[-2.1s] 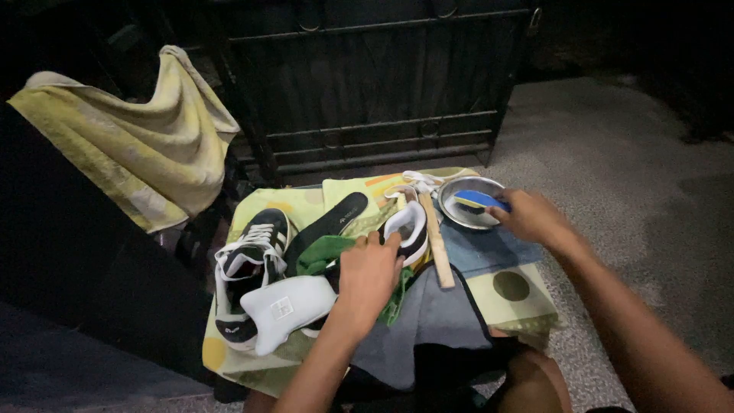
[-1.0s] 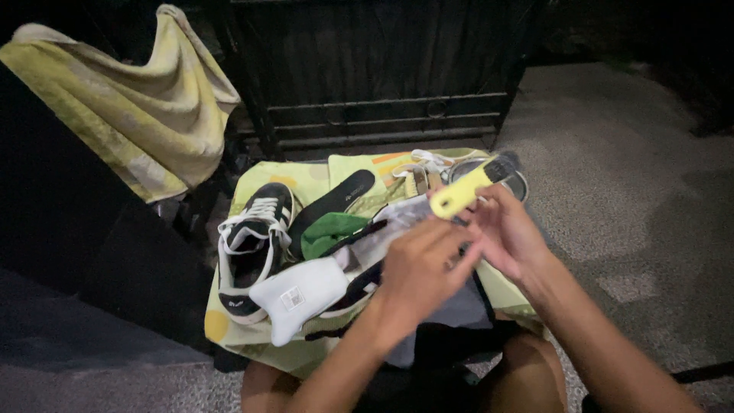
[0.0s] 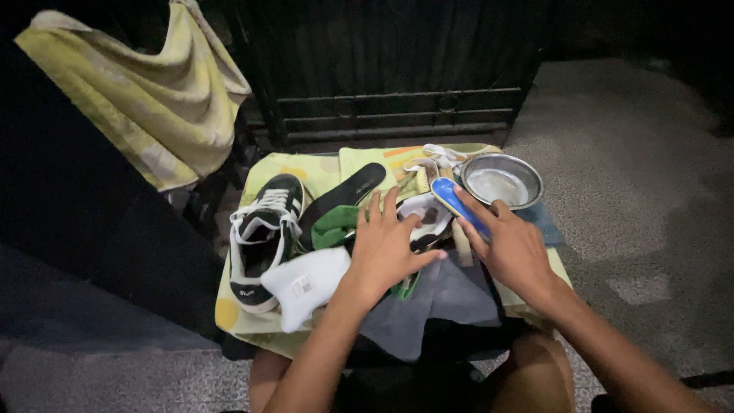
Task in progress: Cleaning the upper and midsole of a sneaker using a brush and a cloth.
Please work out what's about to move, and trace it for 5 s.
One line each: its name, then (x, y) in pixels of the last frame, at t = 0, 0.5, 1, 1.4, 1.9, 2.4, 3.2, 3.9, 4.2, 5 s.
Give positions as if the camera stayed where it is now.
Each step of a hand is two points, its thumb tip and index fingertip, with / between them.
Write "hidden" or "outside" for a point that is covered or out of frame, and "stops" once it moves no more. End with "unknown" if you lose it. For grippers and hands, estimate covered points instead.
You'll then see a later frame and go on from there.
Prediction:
blue and yellow scrub brush: (461, 208) (467, 208) (432, 220) (434, 216) (427, 224) (427, 227) (414, 236) (442, 221) (459, 198) (437, 225)
left hand: (438, 255)/(416, 227) (419, 248)/(410, 240) (418, 246)/(409, 237) (415, 245)/(406, 236) (410, 246)/(407, 239) (405, 243)/(392, 219) (398, 247)/(383, 196) (407, 241)/(396, 203) stops
right hand: (465, 223)/(456, 195) (466, 225)/(459, 193) (434, 238)/(424, 209) (431, 230)/(425, 199) (425, 232)/(418, 202) (424, 238)/(418, 202) (409, 248)/(403, 209) (441, 236)/(441, 219) (459, 219)/(453, 187) (439, 246)/(428, 213)

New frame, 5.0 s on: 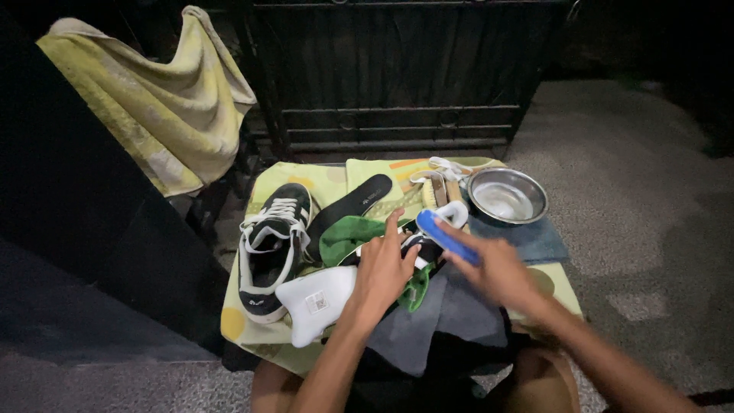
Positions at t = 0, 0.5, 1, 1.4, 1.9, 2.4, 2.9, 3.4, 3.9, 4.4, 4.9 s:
blue and yellow scrub brush: (447, 236) (431, 240) (452, 228) (413, 259) (418, 263) (418, 256) (429, 242) (433, 241) (446, 245) (454, 250) (470, 238)
left hand: (416, 251)/(403, 213) (413, 257)/(398, 211) (417, 253)/(392, 203) (402, 262)/(383, 209) (403, 264)/(374, 206) (402, 264)/(371, 203) (407, 261)/(373, 205) (408, 262)/(373, 205) (410, 259)/(392, 217) (413, 257)/(409, 233) (421, 256)/(412, 241)
right hand: (449, 258)/(438, 224) (428, 254)/(423, 216) (452, 244)/(449, 208) (414, 286)/(404, 245) (420, 284)/(404, 245) (417, 269)/(406, 237) (428, 252)/(422, 225) (430, 256)/(426, 222) (445, 263)/(437, 226) (454, 269)/(444, 237) (478, 255)/(469, 237)

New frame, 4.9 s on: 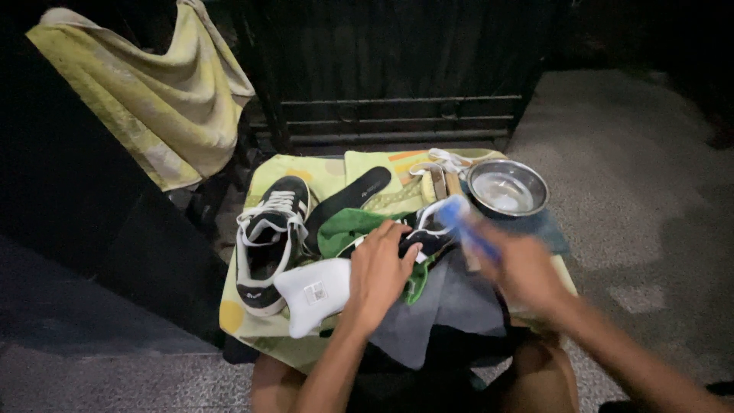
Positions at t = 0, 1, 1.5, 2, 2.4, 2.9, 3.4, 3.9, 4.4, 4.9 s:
blue and yellow scrub brush: (469, 231) (513, 176) (510, 188) (465, 214) (440, 225) (472, 200) (450, 233) (478, 205) (459, 235) (485, 212)
left hand: (420, 249)/(411, 234) (417, 248)/(408, 236) (421, 247)/(402, 218) (422, 240)/(418, 210) (418, 240)/(402, 216) stops
right hand: (477, 248)/(469, 230) (515, 200)/(516, 179) (517, 200)/(522, 187) (465, 232)/(457, 203) (440, 241)/(430, 214) (466, 214)/(467, 193) (448, 248)/(442, 229) (473, 217)/(472, 194) (457, 251)/(446, 225) (485, 224)/(482, 203)

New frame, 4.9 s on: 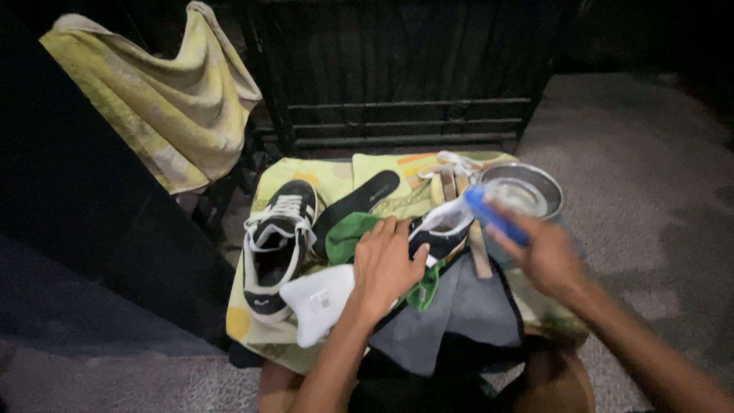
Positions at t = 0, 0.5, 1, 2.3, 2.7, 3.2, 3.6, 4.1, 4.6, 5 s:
blue and yellow scrub brush: (497, 218) (488, 213) (464, 224) (457, 209) (474, 192) (471, 177) (478, 174) (492, 167) (528, 128) (514, 169)
right hand: (497, 230)/(493, 208) (489, 226)/(484, 200) (461, 232)/(446, 218) (472, 203)/(459, 202) (486, 194)/(470, 182) (489, 182)/(483, 173) (503, 179)/(492, 166) (515, 180)/(508, 163) (544, 146)/(558, 130) (520, 190)/(530, 171)

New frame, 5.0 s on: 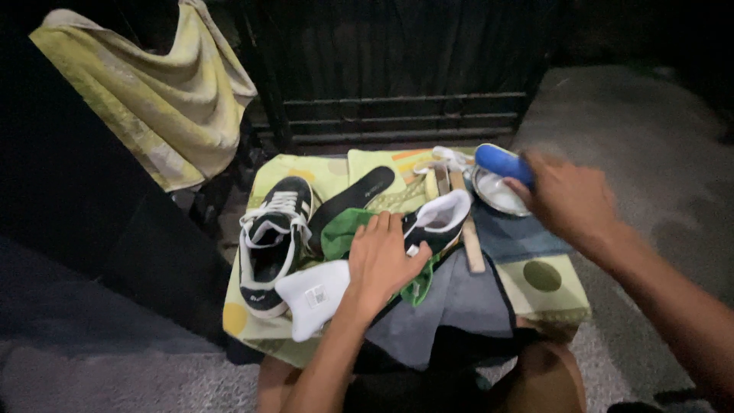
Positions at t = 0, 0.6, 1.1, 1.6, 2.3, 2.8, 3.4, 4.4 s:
blue and yellow scrub brush: (506, 165) (468, 212) (468, 217) (468, 227) (467, 229) (480, 226) (470, 246) (498, 209)
left hand: (422, 246)/(400, 221) (420, 243)/(402, 221) (434, 260)/(425, 228) (432, 258)/(420, 253) (431, 256)/(416, 254) (429, 258)/(417, 253) (432, 258)/(418, 253) (433, 249)/(424, 240)
right hand: (512, 185)/(522, 166) (468, 231)/(467, 204) (466, 231)/(461, 193) (471, 246)/(465, 213) (468, 248)/(463, 214) (487, 240)/(479, 213) (473, 259)/(464, 228) (498, 223)/(498, 194)

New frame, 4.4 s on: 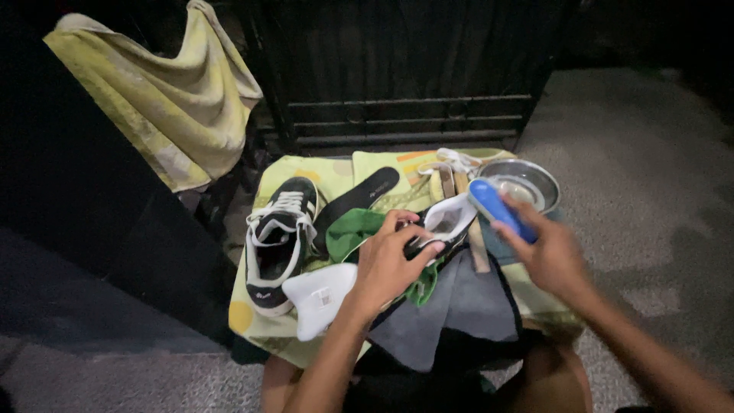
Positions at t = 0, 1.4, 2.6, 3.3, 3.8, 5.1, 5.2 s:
blue and yellow scrub brush: (502, 210) (431, 204) (403, 212) (453, 206) (467, 233) (477, 236) (515, 194)
left hand: (437, 249)/(428, 240) (393, 217)/(403, 215) (386, 218)/(387, 199) (379, 224)/(378, 204) (429, 271)/(423, 261) (420, 265)/(431, 256) (428, 262)/(426, 248)
right hand: (503, 224)/(502, 195) (426, 216)/(424, 190) (399, 224)/(395, 204) (447, 219)/(451, 193) (469, 247)/(463, 215) (482, 250)/(475, 220) (513, 211)/(516, 169)

